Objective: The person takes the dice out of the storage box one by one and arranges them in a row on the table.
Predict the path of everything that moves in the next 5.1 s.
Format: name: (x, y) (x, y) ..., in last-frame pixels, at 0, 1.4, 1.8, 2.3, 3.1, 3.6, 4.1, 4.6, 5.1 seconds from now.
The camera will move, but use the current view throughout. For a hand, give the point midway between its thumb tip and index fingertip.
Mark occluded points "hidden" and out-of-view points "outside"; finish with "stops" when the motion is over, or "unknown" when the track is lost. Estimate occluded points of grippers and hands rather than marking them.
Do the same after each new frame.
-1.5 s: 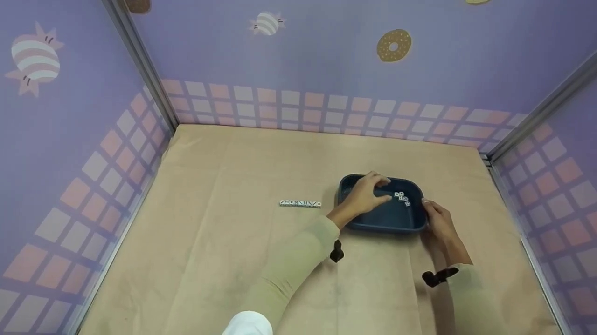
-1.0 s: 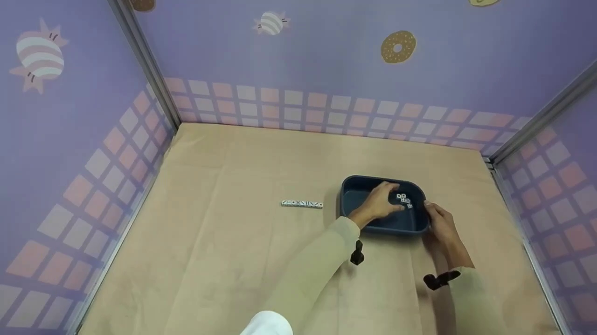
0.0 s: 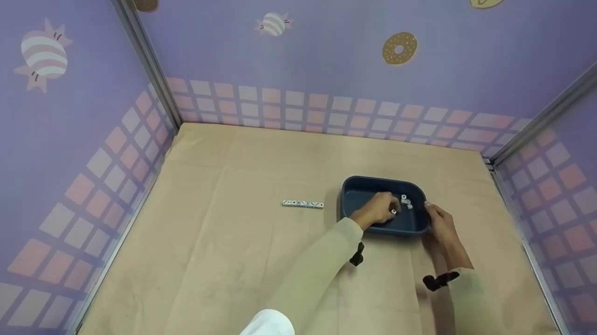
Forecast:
small white die: (394, 211) (307, 187) (284, 196) (279, 201) stops
left hand: (393, 209) (306, 184) (285, 193) (280, 198) (282, 199) (285, 199) (316, 186) (381, 187) (397, 189)

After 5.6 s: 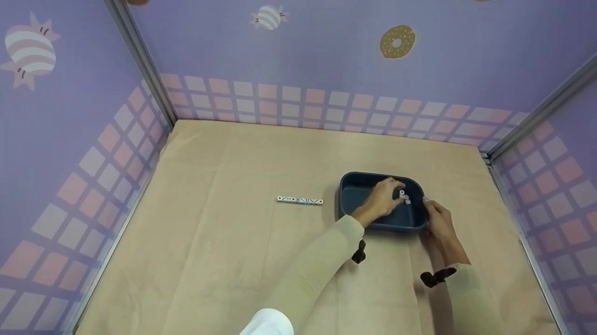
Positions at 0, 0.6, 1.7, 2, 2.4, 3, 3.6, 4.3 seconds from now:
small white die: (402, 196) hidden (399, 197) (383, 189) (330, 185) (276, 196) (275, 198) hidden
left hand: (400, 190) (401, 196) (399, 193) (381, 184) (328, 182) (276, 193) (276, 195) (281, 187)

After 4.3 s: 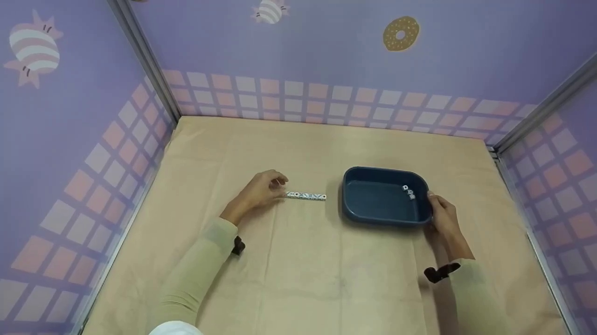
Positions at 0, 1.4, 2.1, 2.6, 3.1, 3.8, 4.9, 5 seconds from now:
small white die: (405, 187) (405, 187) (405, 187) (405, 187) (400, 196) (397, 187) (279, 179) (273, 183)
left hand: (284, 183) (393, 177) (403, 184) (406, 188) (402, 195) (396, 183) (279, 177) (273, 180)

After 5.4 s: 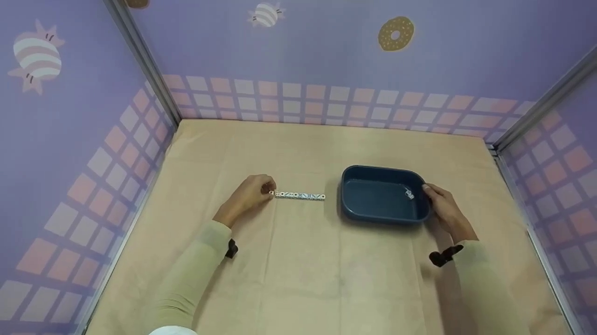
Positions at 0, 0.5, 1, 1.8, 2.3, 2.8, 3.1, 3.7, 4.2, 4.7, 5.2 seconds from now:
small white die: (409, 193) (409, 193) (409, 193) (409, 193) (409, 193) (409, 193) (409, 193) (407, 197) (405, 200) (389, 184) (329, 177)
left hand: (271, 189) (273, 191) (275, 192) (319, 177) (380, 174) (403, 184) (409, 189) (405, 196) (402, 196) (387, 180) (328, 173)

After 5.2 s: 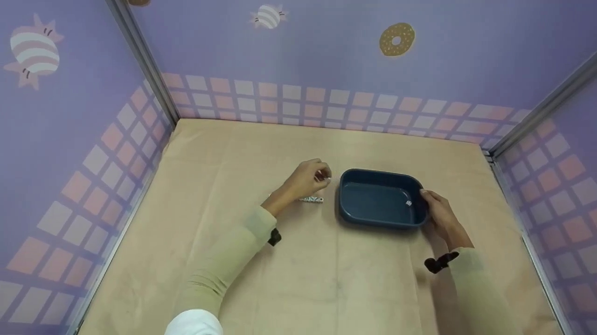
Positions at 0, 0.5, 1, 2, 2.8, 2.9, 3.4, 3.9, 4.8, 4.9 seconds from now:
small white die: (328, 180) (272, 185) (265, 195) hidden (266, 195) stops
small white die: (409, 203) (409, 203) (409, 203) (409, 203) (409, 203) (409, 203) (409, 203) (409, 203) (403, 203) (393, 201)
left hand: (327, 176) (271, 182) (265, 192) (282, 188) (374, 179) (381, 180) (403, 188) (409, 202) (402, 202) (400, 200)

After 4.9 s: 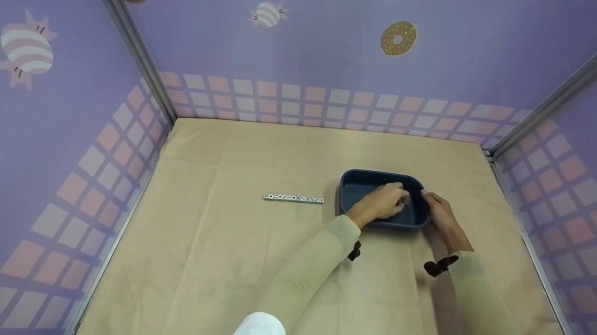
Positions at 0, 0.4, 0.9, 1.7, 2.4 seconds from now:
small white die: (394, 202) (356, 194) (306, 184) (260, 195) (261, 195)
left hand: (401, 201) (363, 190) (305, 180) (261, 193) (264, 194)

